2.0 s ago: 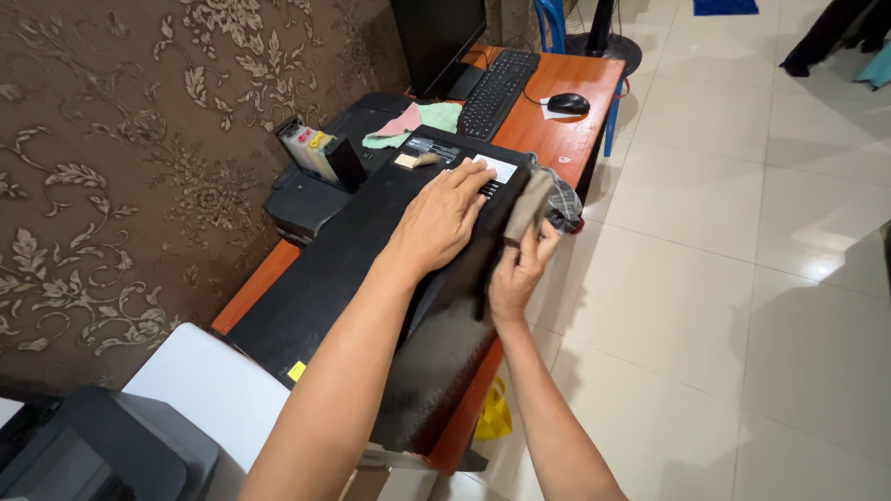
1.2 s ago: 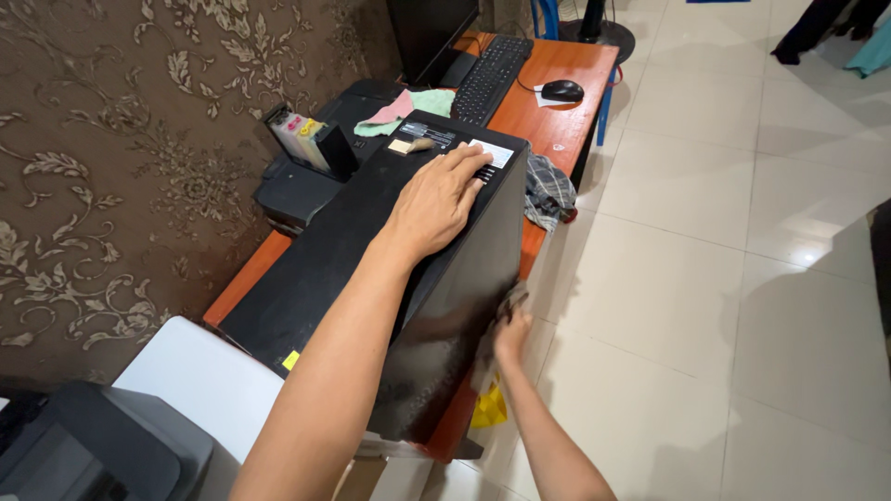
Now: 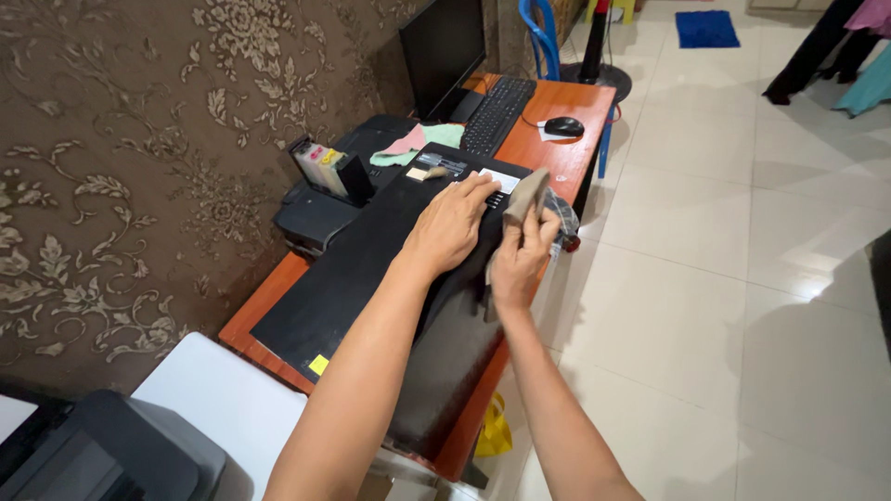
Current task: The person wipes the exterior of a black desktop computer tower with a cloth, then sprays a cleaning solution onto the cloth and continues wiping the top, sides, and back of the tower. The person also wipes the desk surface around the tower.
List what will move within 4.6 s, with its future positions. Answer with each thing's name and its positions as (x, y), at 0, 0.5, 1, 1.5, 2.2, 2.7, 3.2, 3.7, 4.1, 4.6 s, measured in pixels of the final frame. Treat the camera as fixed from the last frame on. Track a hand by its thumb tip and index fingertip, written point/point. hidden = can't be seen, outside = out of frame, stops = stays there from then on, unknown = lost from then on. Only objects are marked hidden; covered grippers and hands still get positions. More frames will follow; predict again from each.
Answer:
beige cleaning cloth: (521, 209) (512, 300) (515, 322) (524, 226) (498, 326) (499, 354) (515, 320) (518, 207) (515, 286) (513, 325)
left hand: (483, 206)/(494, 185) (484, 207)/(495, 182) (483, 205)/(496, 183) (483, 205)/(493, 188) (463, 245)/(470, 215) (456, 248)/(462, 216) stops
right hand: (512, 218)/(526, 195) (529, 281)/(534, 271) (526, 305)/(533, 291) (521, 237)/(531, 219) (499, 325)/(505, 313) (506, 348)/(513, 347) (522, 301)/(532, 293) (511, 224)/(527, 203) (529, 268)/(532, 261) (520, 313)/(524, 307)

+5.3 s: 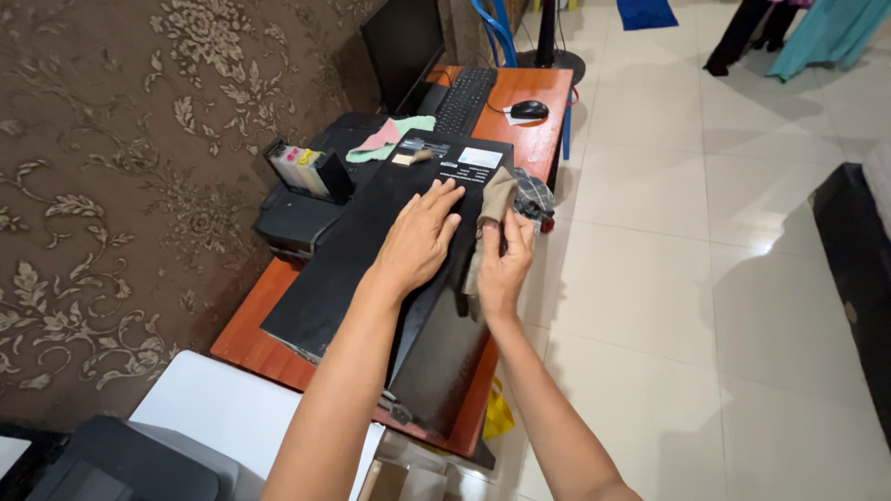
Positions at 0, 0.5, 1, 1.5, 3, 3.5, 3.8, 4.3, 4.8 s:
beige cleaning cloth: (493, 206) (499, 317) (492, 335) (458, 258) (432, 306) (464, 378) (468, 400) (454, 384) (410, 371)
left hand: (455, 217)/(458, 190) (454, 222)/(458, 196) (455, 221)/(458, 194) (454, 218)/(460, 192) (394, 297)/(390, 268) (391, 295)/(385, 268) (389, 291)/(384, 267) (388, 293)/(383, 267) (383, 296)/(380, 273)
right hand: (490, 224)/(499, 205) (506, 318)/(506, 309) (499, 323)/(502, 311) (451, 287)/(465, 259) (426, 340)/(437, 306) (462, 386)/(465, 372) (467, 405)/(469, 402) (454, 395)/(465, 373) (415, 411)/(418, 388)

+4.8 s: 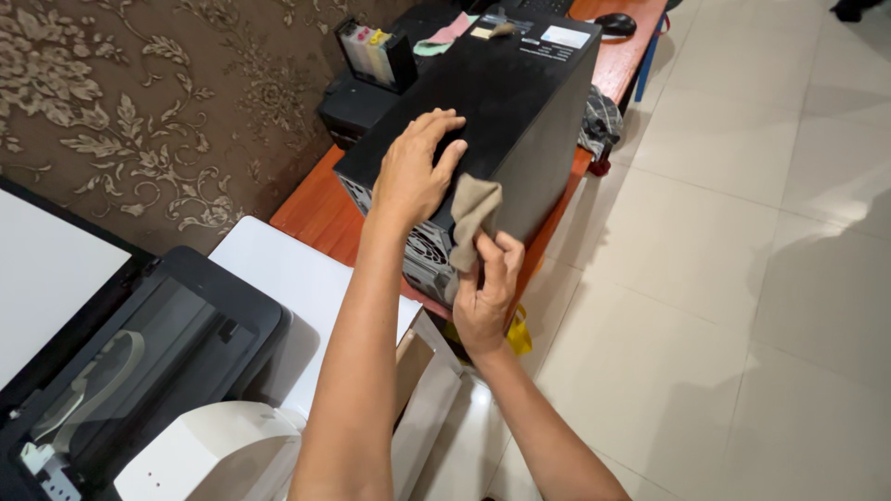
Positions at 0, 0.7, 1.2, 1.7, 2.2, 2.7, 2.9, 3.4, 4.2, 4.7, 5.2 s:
beige cleaning cloth: (472, 218) (488, 325) (472, 262) (473, 268) (488, 323) (478, 282) (473, 234) (473, 235) (567, 117) (476, 228) (519, 160)
right hand: (470, 258)/(478, 233) (488, 330)/(498, 319) (476, 271)/(490, 251) (473, 290)/(489, 266) (484, 338)/(493, 321) (481, 290)/(488, 275) (467, 264)/(479, 239) (471, 269)/(477, 246) (567, 122)/(577, 104) (476, 257)/(479, 239) (524, 183)/(535, 166)

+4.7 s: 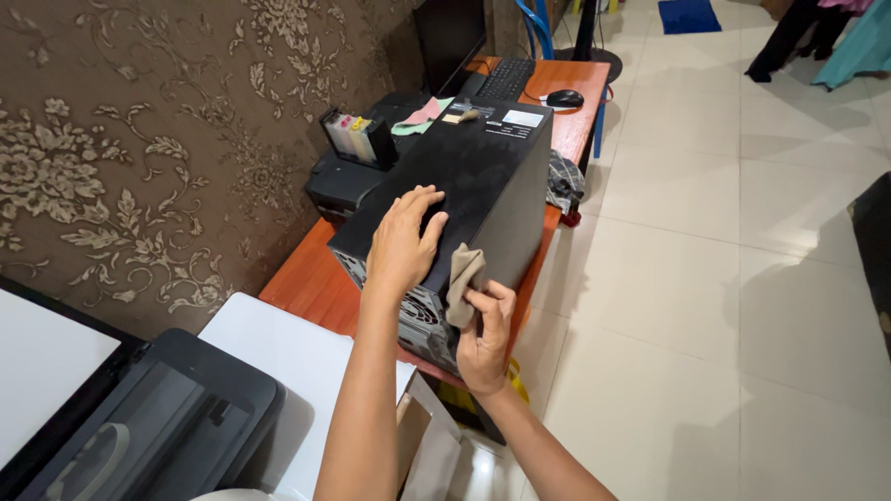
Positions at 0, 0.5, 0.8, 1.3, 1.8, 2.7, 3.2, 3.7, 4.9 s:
beige cleaning cloth: (464, 283) (496, 219) (549, 148) (549, 165) (478, 289) (549, 199) (546, 195) (452, 281) (552, 167)
right hand: (467, 310)/(468, 293) (503, 239)/(511, 223) (551, 145)/(566, 133) (550, 161)/(559, 158) (475, 311)/(486, 297) (548, 206)/(560, 191) (544, 199)/(554, 191) (462, 306)/(467, 289) (548, 169)/(562, 164)

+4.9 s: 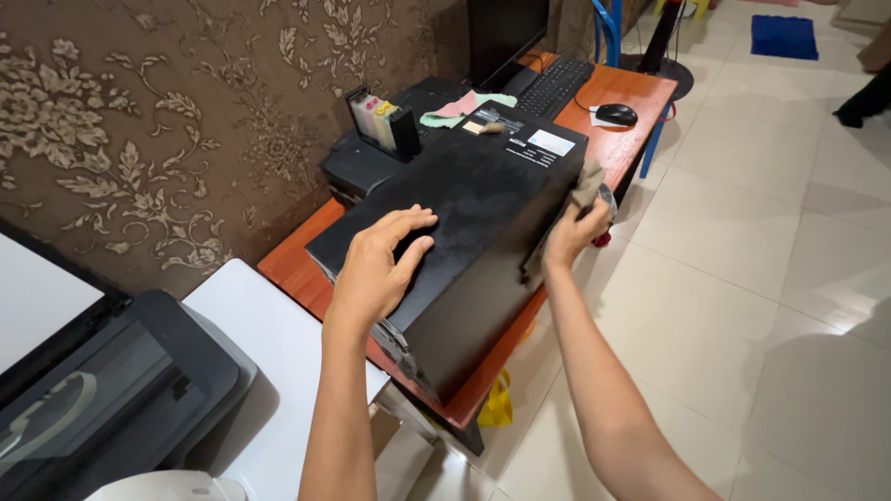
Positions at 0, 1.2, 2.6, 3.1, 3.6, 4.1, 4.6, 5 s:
beige cleaning cloth: (581, 198) (517, 294) (470, 381) (519, 323) (545, 294) (488, 369) (438, 448) (392, 476)
left hand: (428, 240)/(432, 217) (426, 236)/(432, 224) (428, 240)/(434, 223) (429, 234)/(433, 219) (430, 232)/(432, 217) (390, 209)/(404, 195) (352, 416)/(361, 402) (374, 495)/(378, 477)
right hand: (576, 199)/(592, 197) (509, 315)/(532, 295) (469, 385)/(484, 378) (528, 311)/(543, 302) (555, 281)/(554, 280) (496, 361)/(500, 345) (444, 430)/(439, 422) (413, 468)/(398, 452)

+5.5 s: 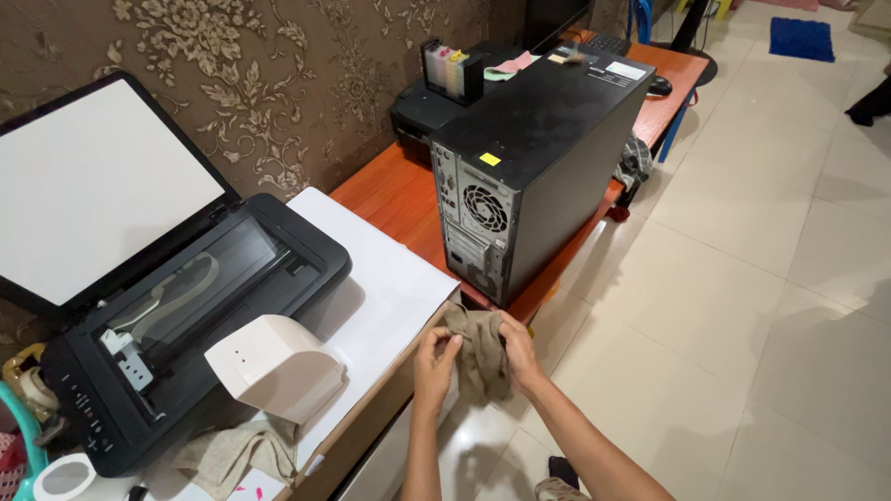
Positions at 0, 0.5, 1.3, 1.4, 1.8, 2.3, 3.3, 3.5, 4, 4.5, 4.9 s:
beige cleaning cloth: (477, 348) (479, 348) (459, 353) (454, 339) (442, 251) (445, 243) (450, 205) (453, 200) (456, 201) (487, 206) (490, 219)
left hand: (458, 337)/(457, 335) (471, 348)/(469, 345) (452, 333)/(449, 326) (450, 318)/(431, 312) (435, 234)/(434, 237) (429, 213)/(430, 224) (452, 194)/(442, 190) (453, 194)/(446, 185) (466, 195)/(454, 182) (494, 216)/(484, 190) (508, 225)/(500, 198)
right hand: (499, 328)/(482, 316) (497, 317)/(484, 308) (508, 296)/(484, 284) (519, 256)/(499, 243) (496, 133)/(489, 128) (488, 143)/(485, 139) (495, 147)/(483, 140) (495, 147)/(483, 140) (494, 148)/(482, 140) (495, 134)/(483, 133) (494, 133)/(482, 135)

